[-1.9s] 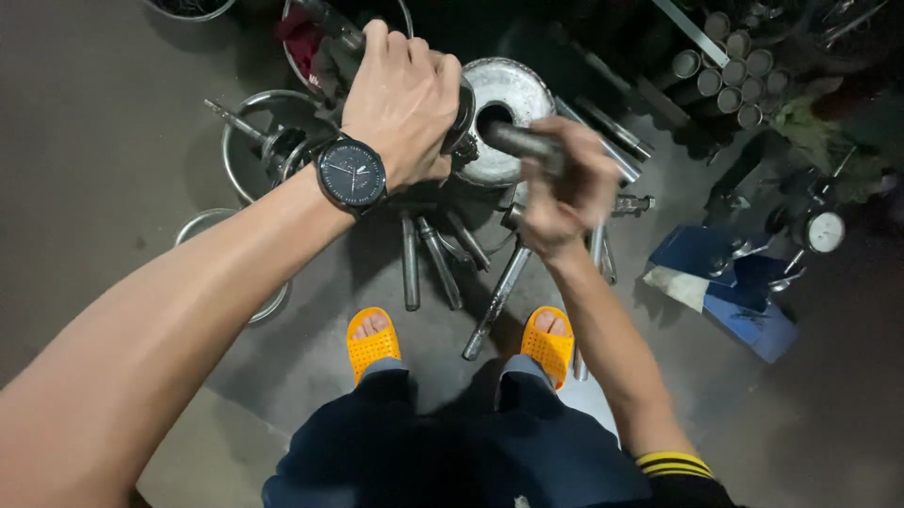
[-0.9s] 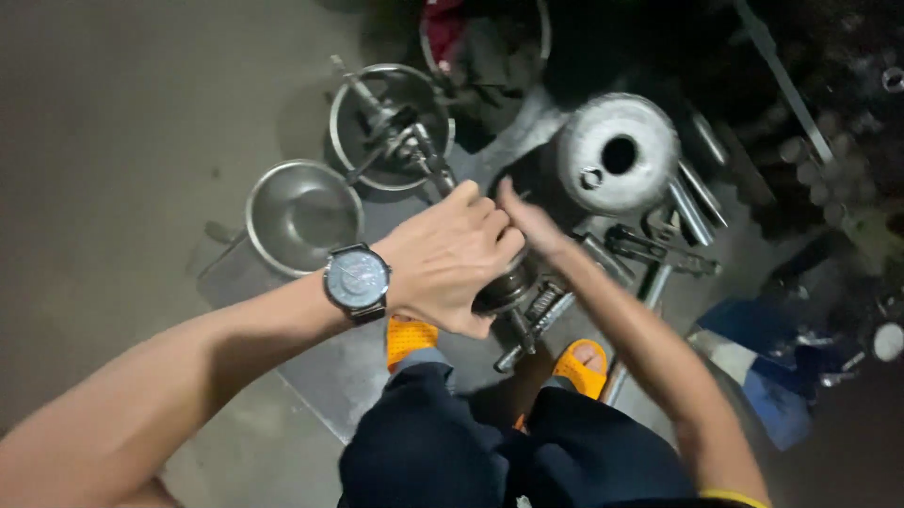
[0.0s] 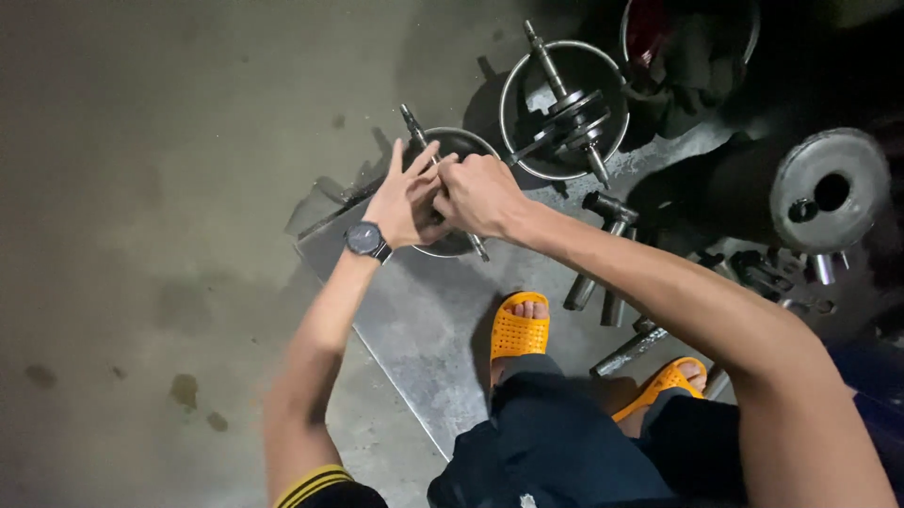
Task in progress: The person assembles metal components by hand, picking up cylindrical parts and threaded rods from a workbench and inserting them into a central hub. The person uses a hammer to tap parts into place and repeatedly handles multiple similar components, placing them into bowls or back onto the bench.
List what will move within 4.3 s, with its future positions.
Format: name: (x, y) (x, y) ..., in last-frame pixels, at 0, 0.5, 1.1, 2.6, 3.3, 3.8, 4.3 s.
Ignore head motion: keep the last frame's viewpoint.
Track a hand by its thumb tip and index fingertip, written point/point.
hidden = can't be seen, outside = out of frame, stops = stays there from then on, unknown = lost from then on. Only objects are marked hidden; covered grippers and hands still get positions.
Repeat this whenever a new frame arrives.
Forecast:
steel crankshaft with connecting rod: (444, 195) (447, 199) (428, 204) (500, 217) stops
steel crankshaft with connecting rod: (576, 119) (576, 119) (576, 119) (650, 151) outside outside outside
small metal ring: (802, 210) (802, 210) (809, 207) (770, 351) hidden hidden hidden
T-shaped puller tool with threaded bolt: (782, 294) (782, 294) (782, 294) (782, 294) outside outside outside
left hand: (450, 230)/(454, 172) (381, 235)/(385, 224) (392, 238)/(387, 231) (655, 131)/(621, 111) outside outside outside
right hand: (436, 197)/(450, 193) (423, 231)/(418, 225) (817, 224)/(847, 200) (783, 348)/(791, 351) outside outside outside

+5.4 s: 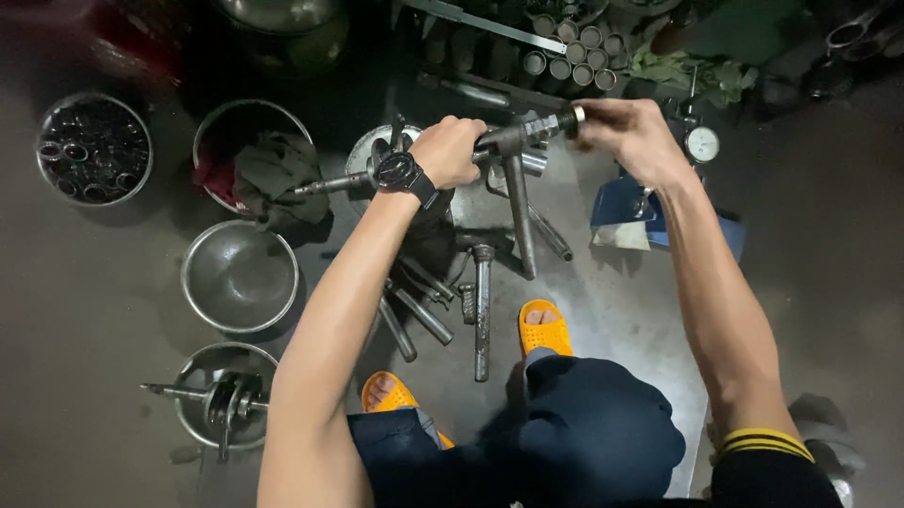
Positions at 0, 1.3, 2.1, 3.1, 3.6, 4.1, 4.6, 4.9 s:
T-shaped puller tool with threaded bolt: (510, 140) (508, 142) (509, 143) (509, 146) (510, 147) (512, 145) (530, 143) (534, 148)
left hand: (466, 168)/(479, 149) (477, 172)/(481, 151) (476, 169)/(477, 156) (475, 167)/(478, 159) (494, 142)/(505, 147) (538, 170)/(508, 144) (540, 139)/(550, 139) (536, 141)/(546, 144)
right hand: (592, 128)/(576, 110) (590, 120)/(585, 93) (592, 133)/(588, 99) (580, 133)/(576, 113) (574, 149)/(573, 121) (575, 150)/(578, 123) (574, 152)/(577, 119) (559, 178)/(573, 151)

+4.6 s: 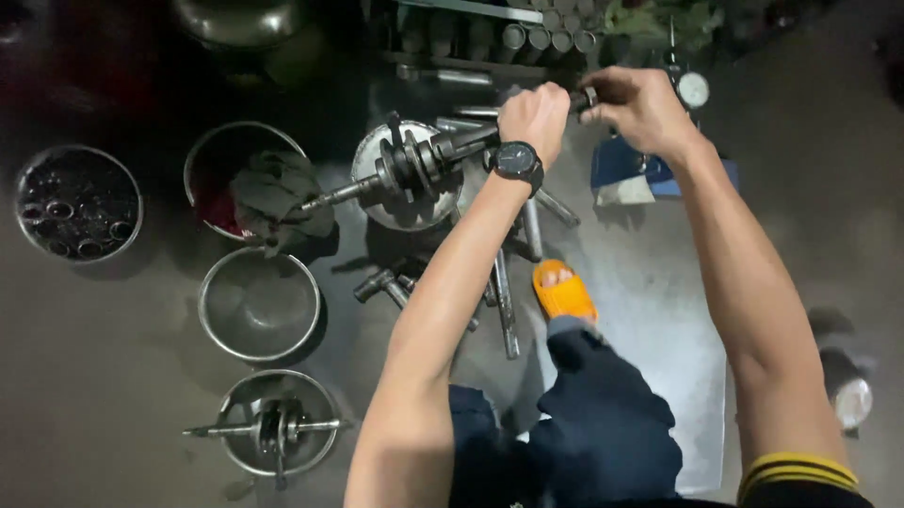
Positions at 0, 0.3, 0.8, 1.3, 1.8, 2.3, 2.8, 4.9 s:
T-shaped puller tool with threaded bolt: (531, 116) (532, 120) (523, 116) (520, 113) (521, 113) (520, 113) (521, 111) (535, 135)
adjustable wrench: (545, 196) (545, 196) (550, 196) (578, 154) (579, 133) (577, 132) (632, 134) (580, 88)
left hand: (538, 110)/(547, 108) (534, 113)/(545, 114) (535, 100)/(535, 101) (527, 101)/(529, 102) (527, 102)/(530, 103) (523, 107)/(524, 100) (523, 93)/(518, 87) (558, 132)/(557, 126)
right hand: (582, 117)/(580, 84) (567, 146)/(576, 117) (553, 208)/(567, 212) (562, 190)/(572, 207) (565, 163)/(571, 176) (559, 174)/(565, 183) (634, 225)/(646, 166) (523, 44)/(536, 37)

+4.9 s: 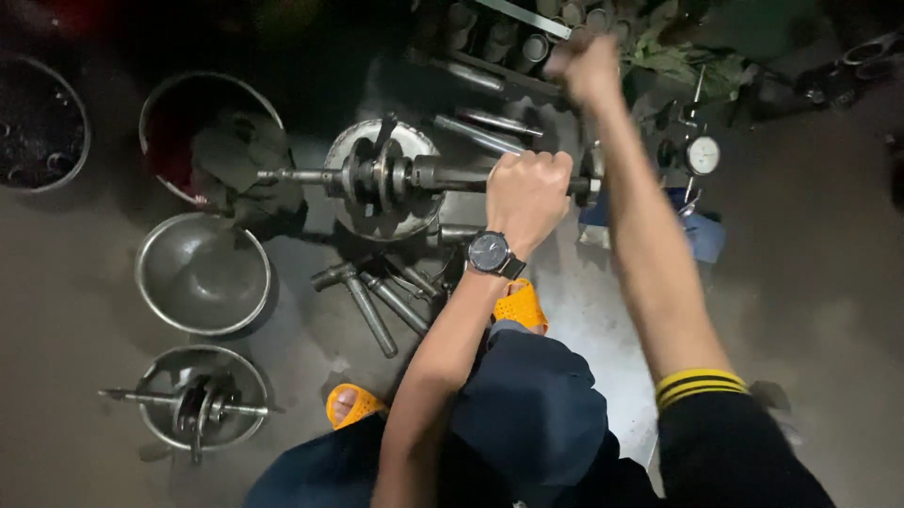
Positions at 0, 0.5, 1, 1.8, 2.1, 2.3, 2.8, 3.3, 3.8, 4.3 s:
T-shaped puller tool with threaded bolt: (528, 183) (525, 165) (521, 179) (526, 175) (525, 172) (534, 164) stops
adjustable wrench: (590, 134) (619, 260) (602, 84) (617, 237) (604, 81) (652, 163) (581, 198) (519, 217) stops
left hand: (553, 186)/(553, 182) (540, 158)/(546, 164) (538, 180)/(543, 186) (535, 172)/(546, 179) (547, 176)/(552, 172) (541, 166)/(551, 155) (544, 144)/(550, 151) (539, 140)/(548, 154) (545, 150)/(546, 129) (544, 146)/(547, 134)
right hand: (544, 66)/(560, 61) (613, 348)/(643, 321) outside (643, 285)/(654, 265) outside (734, 173)/(742, 170) (560, 221)/(569, 231) (572, 196)/(567, 205) (602, 157)/(593, 122) (596, 181)/(603, 128)

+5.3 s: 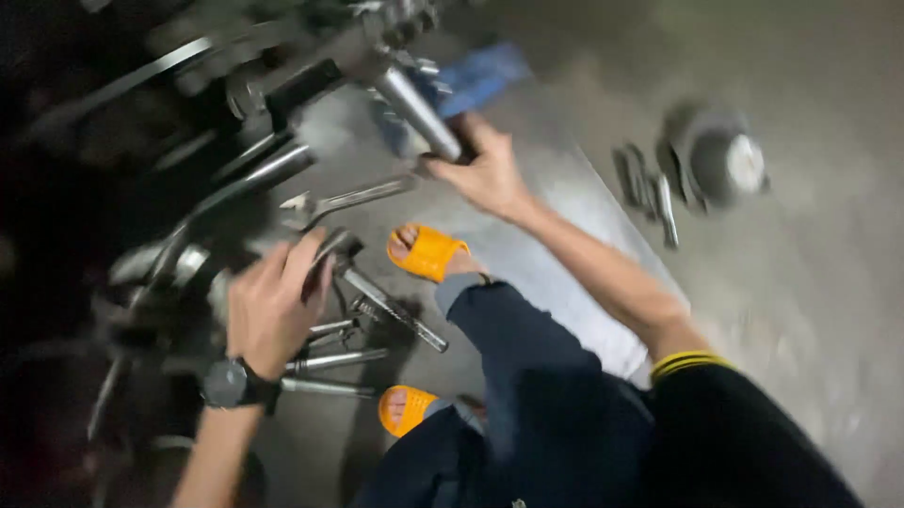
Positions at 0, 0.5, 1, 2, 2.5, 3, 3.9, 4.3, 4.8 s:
steel crankshaft with connecting rod: (148, 303) hidden hidden hidden hidden hidden (63, 381) (75, 344) (29, 342)
T-shaped puller tool with threaded bolt: (360, 49) (679, 134) (652, 130) (654, 128) (654, 128) (654, 128) hidden hidden hidden
adjustable wrench: (346, 199) (346, 199) (346, 199) (581, 224) (663, 232) (661, 223) (574, 262) (574, 262) hidden
dark metal collar: hidden hidden hidden hidden hidden hidden (153, 287) (159, 275) (146, 257)
left hand: (329, 261)/(323, 235) (384, 331)/(385, 308) (265, 438)/(255, 413) unknown
right hand: (428, 161)/(445, 134) (699, 193)/(699, 198) (703, 178)/(698, 176) (586, 238)/(583, 226) (661, 239)/(660, 240) (645, 230)/(660, 217) (192, 294)/(89, 284) (168, 282)/(140, 255) (150, 274)/(164, 239)

